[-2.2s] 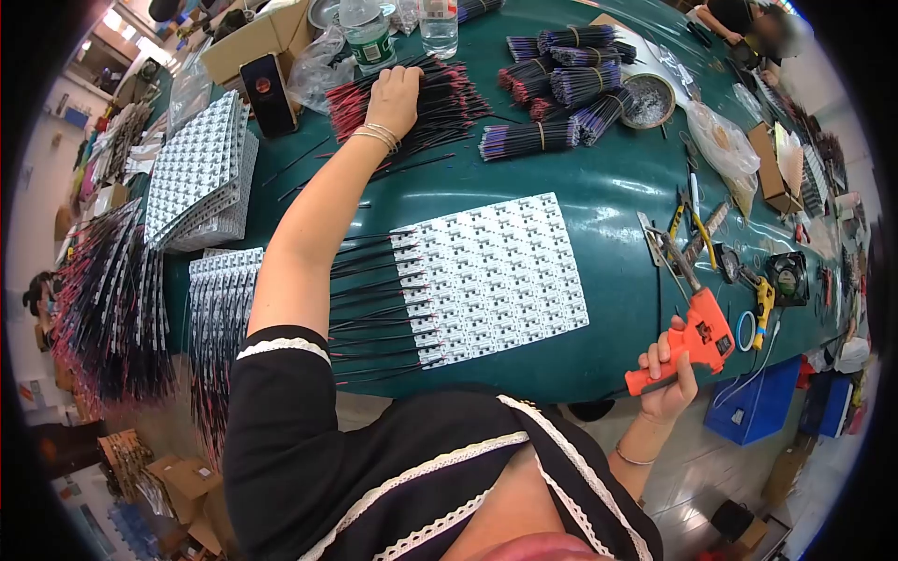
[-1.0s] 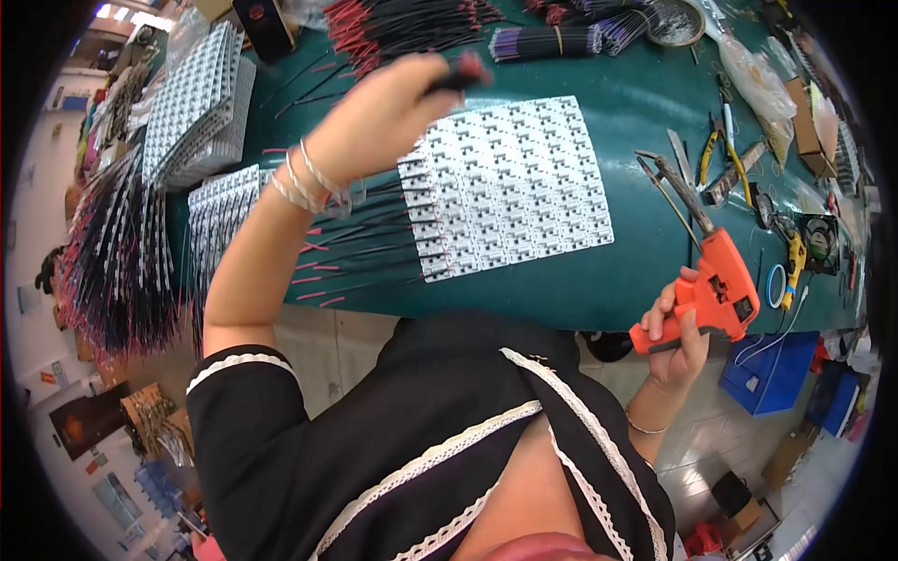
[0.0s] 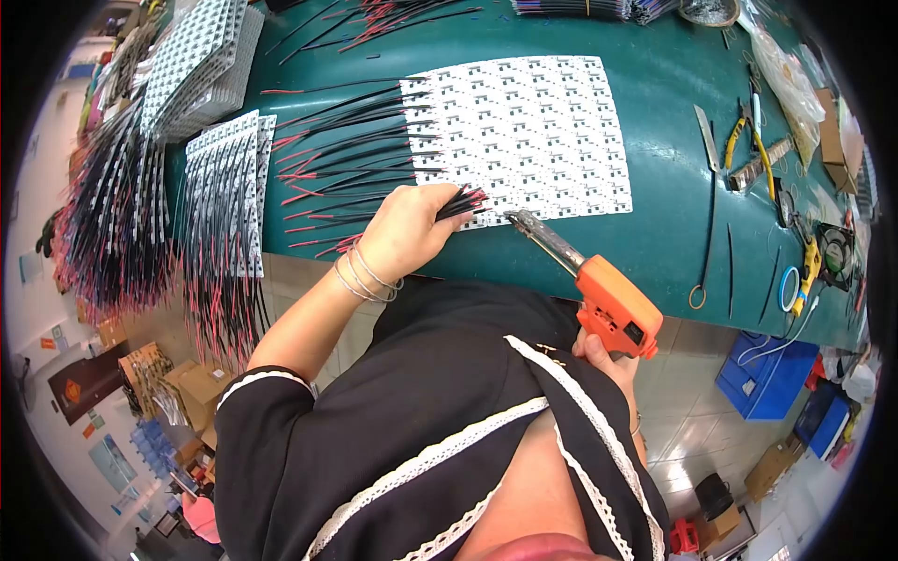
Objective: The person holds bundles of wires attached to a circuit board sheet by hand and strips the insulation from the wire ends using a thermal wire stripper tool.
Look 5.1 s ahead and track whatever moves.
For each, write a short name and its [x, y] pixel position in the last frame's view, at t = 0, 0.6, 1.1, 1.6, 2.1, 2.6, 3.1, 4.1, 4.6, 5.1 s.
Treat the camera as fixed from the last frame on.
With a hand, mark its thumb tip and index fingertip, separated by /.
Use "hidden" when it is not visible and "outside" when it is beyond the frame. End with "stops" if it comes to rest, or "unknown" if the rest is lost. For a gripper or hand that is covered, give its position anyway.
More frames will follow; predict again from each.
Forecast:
orange gun-shaped thermal tool: [610, 299] [597, 291] [610, 291] [600, 291] [615, 287] [615, 274] [603, 271] [598, 269] [614, 266] [616, 251]
handful of black and red wires: [428, 219] [432, 219] [434, 219] [438, 215] [441, 214] [422, 192] [433, 204] [436, 196] [439, 199] [420, 178]
left hand: [465, 217]/[452, 209] [469, 218]/[462, 206] [468, 217]/[460, 209] [472, 218]/[465, 208] [474, 219]/[468, 206] [461, 190]/[455, 180] [470, 200]/[456, 193] [467, 204]/[455, 190] [465, 207]/[466, 187] [457, 170]/[454, 163]
right hand: [590, 335]/[587, 323] [576, 326]/[577, 307] [588, 327]/[585, 314] [581, 326]/[581, 317] [596, 320]/[590, 311] [595, 313]/[591, 302] [583, 310]/[581, 295] [580, 309]/[578, 296] [595, 303]/[589, 283] [595, 289]/[587, 264]

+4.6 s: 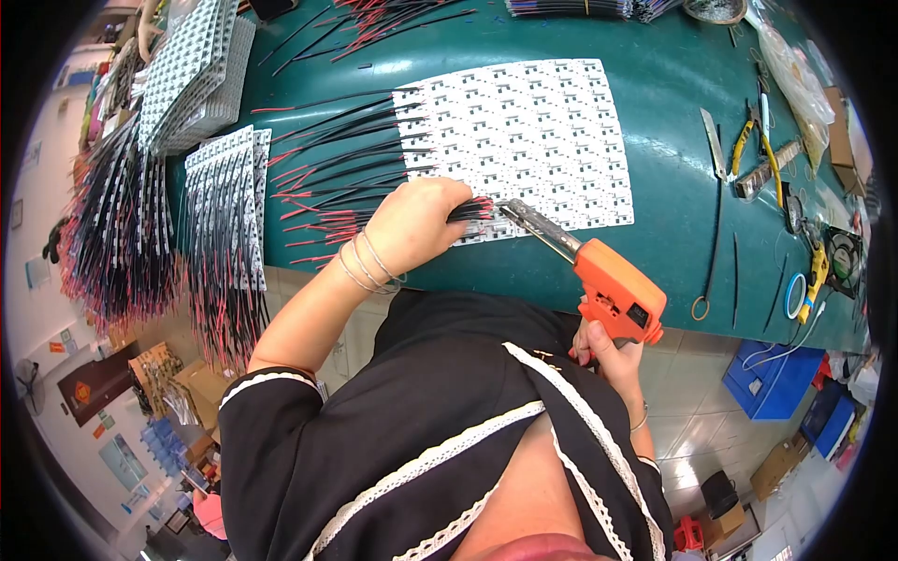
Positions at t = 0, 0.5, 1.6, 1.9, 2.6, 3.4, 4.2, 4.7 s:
orange gun-shaped thermal tool: [612, 283] [613, 269] [593, 265] [589, 264] [593, 266] [621, 252] [599, 245] [589, 241]
handful of black and red wires: [434, 216] [413, 196] [423, 201] [423, 201] [427, 196] [410, 186] [413, 180] [420, 184]
left hand: [460, 224]/[461, 203] [450, 186]/[447, 179] [460, 198]/[446, 191] [459, 199]/[445, 191] [461, 200]/[450, 192] [453, 177]/[442, 162] [456, 172]/[440, 170] [459, 175]/[440, 174]
right hand: [591, 322]/[586, 299] [591, 308]/[585, 280] [576, 302]/[574, 289] [573, 302]/[572, 293] [576, 302]/[574, 295] [595, 298]/[591, 263] [577, 285]/[575, 268] [570, 282]/[571, 273]

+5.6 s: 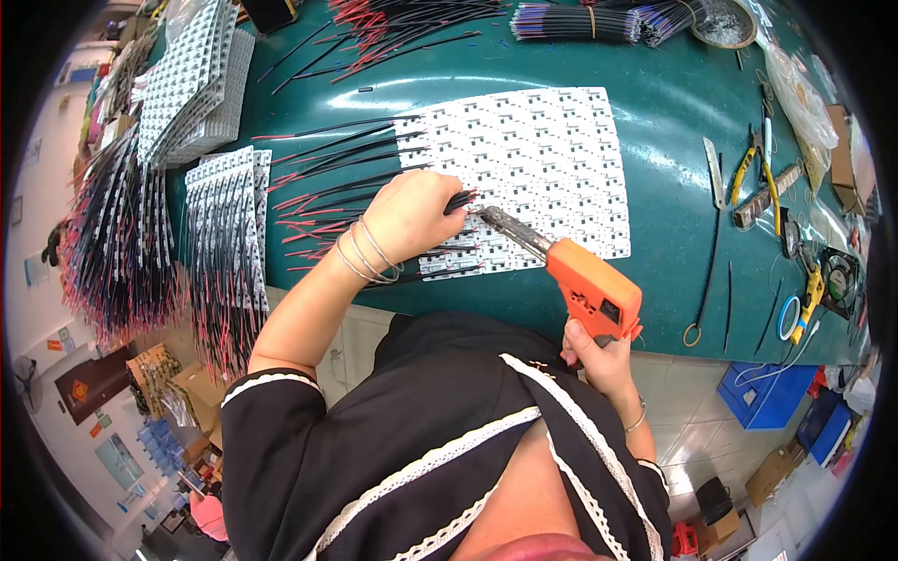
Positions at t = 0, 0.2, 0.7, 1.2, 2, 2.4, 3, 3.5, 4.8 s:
orange gun-shaped thermal tool: [586, 283] [607, 281] [641, 276] [643, 283] [632, 267] [607, 267] [593, 264] [584, 260] [629, 234]
handful of black and red wires: [428, 210] [427, 211] [257, 129] [304, 50] [414, 218] [409, 199] [410, 201] [412, 201] [408, 188]
left hand: [461, 211]/[450, 203] [461, 212]/[448, 204] [209, 39]/[256, 38] [295, 12]/[306, 8] [446, 213]/[432, 209] [446, 193]/[433, 179] [452, 191]/[428, 191] [451, 191]/[429, 192] [446, 179]/[436, 170]
right hand: [570, 321]/[570, 315] [583, 320]/[580, 304] [614, 313]/[607, 284] [616, 320]/[609, 289] [603, 307]/[598, 283] [581, 308]/[576, 287] [568, 305]/[568, 287] [562, 298]/[564, 288] [607, 291]/[591, 255]

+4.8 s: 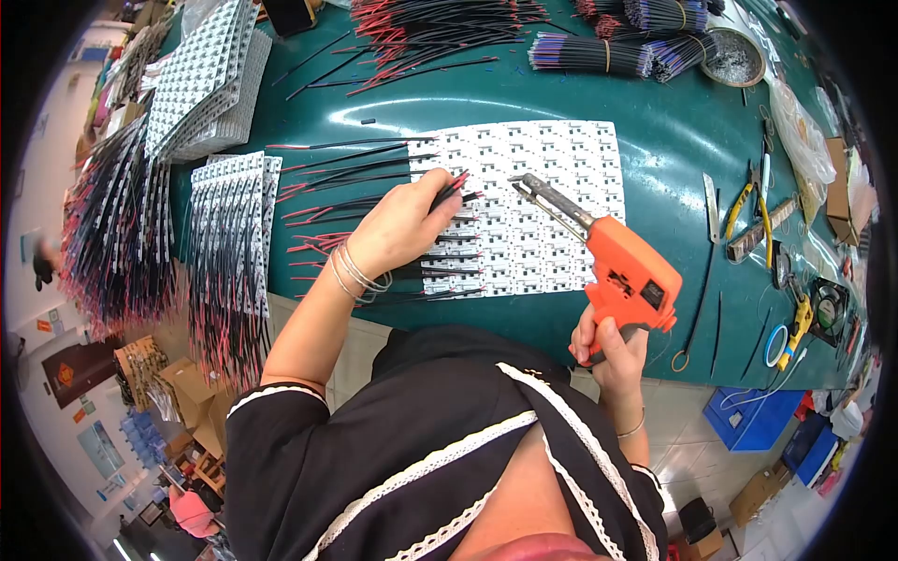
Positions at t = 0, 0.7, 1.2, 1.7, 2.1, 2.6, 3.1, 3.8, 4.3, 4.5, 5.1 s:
orange gun-shaped thermal tool: [627, 268] [610, 266] [593, 267] [587, 265] [593, 268] [601, 267] [620, 242] stops
handful of black and red wires: [420, 210] [414, 206] [419, 209] [421, 209] [421, 200] [424, 200] [408, 207] [400, 227] [401, 224] [402, 224] [408, 197]
left hand: [457, 204]/[448, 194] [458, 203]/[446, 191] [457, 201]/[441, 191] [458, 200]/[438, 195] [458, 199]/[446, 191] [461, 199]/[451, 190] [447, 207]/[436, 189] [446, 218]/[447, 203] [449, 219]/[446, 199] [447, 220]/[446, 203] [453, 183]/[449, 168]
right hand: [604, 321]/[590, 286] [588, 311]/[579, 296] [579, 309]/[569, 306] [572, 306]/[565, 306] [576, 311]/[567, 295] [584, 310]/[573, 294] [601, 288]/[586, 260] [599, 286]/[589, 257] [601, 283]/[594, 259] unknown

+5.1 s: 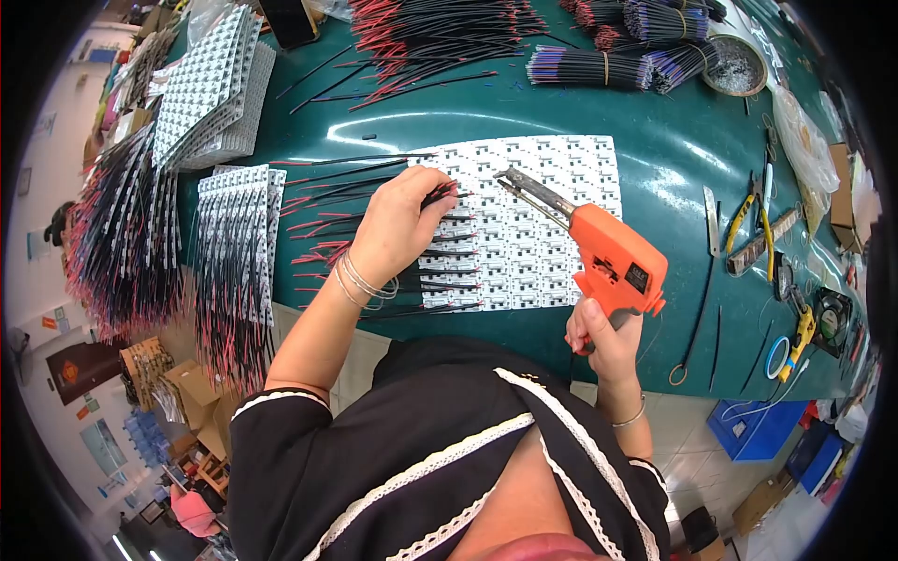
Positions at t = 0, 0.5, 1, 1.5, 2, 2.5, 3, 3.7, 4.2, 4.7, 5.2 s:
orange gun-shaped thermal tool: [612, 255] [588, 258] [582, 258] [587, 260] [602, 258] [603, 254] [586, 261] [645, 214] [616, 208] [597, 218] [588, 231]
handful of black and red wires: [406, 215] [410, 220] [410, 221] [412, 213] [414, 213] [412, 211] [414, 207] [395, 218] [394, 181] [402, 184] [412, 190]
left hand: [450, 201]/[446, 186] [452, 204]/[452, 194] [451, 203]/[453, 193] [456, 199]/[456, 190] [454, 200]/[459, 193] [456, 198]/[458, 190] [456, 199]/[460, 190] [436, 205]/[436, 190] [437, 175]/[430, 159] [445, 177]/[438, 169] [454, 178]/[448, 170]
right hand: [586, 300]/[579, 274] [571, 299]/[567, 287] [566, 297]/[563, 294] [569, 300]/[563, 292] [581, 299]/[575, 288] [583, 296]/[578, 280] [567, 302]/[566, 300] [620, 259]/[611, 241] [594, 253]/[586, 227] [580, 261]/[574, 246] [574, 272]/[570, 262]

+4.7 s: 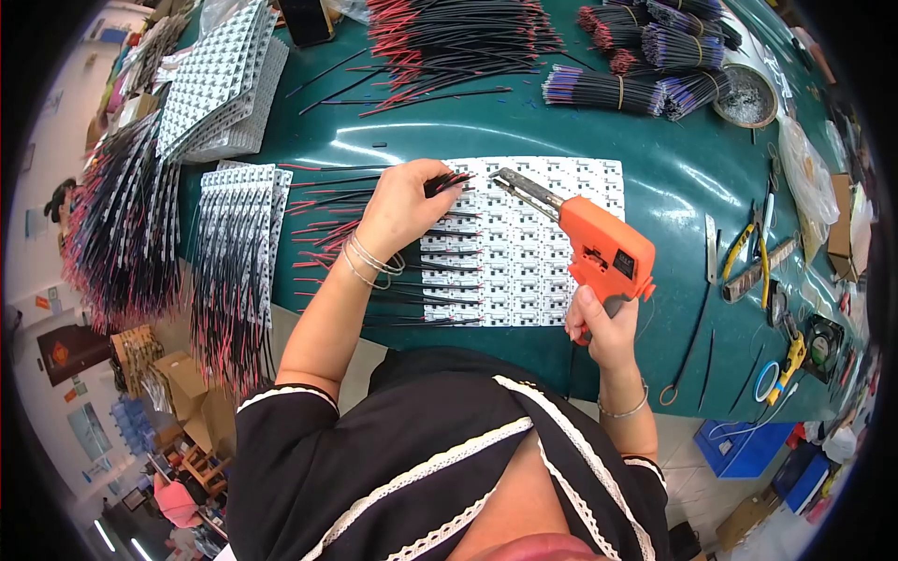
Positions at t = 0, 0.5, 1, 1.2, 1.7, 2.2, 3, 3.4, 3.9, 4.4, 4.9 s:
orange gun-shaped thermal tool: [602, 244] [593, 257] [587, 258] [598, 257] [589, 260] [606, 253] [608, 228] [598, 233] [586, 237] stops
left hand: [456, 193]/[448, 184] [464, 195]/[458, 185] [464, 196]/[458, 186] [463, 196]/[457, 186] [465, 196]/[465, 185] [466, 198]/[466, 187] [453, 176]/[447, 164] [456, 178]/[452, 170] [460, 181]/[457, 174] [463, 179]/[460, 173] [463, 180]/[464, 174]
right hand: [583, 286]/[577, 270] [577, 296]/[573, 285] [571, 297]/[568, 294] [579, 299]/[573, 286] [570, 298]/[570, 306] [586, 295]/[580, 272] [587, 271]/[578, 255] [581, 272]/[574, 264] [568, 276]/[569, 275] [581, 277]/[576, 268] [575, 276]/[574, 281]

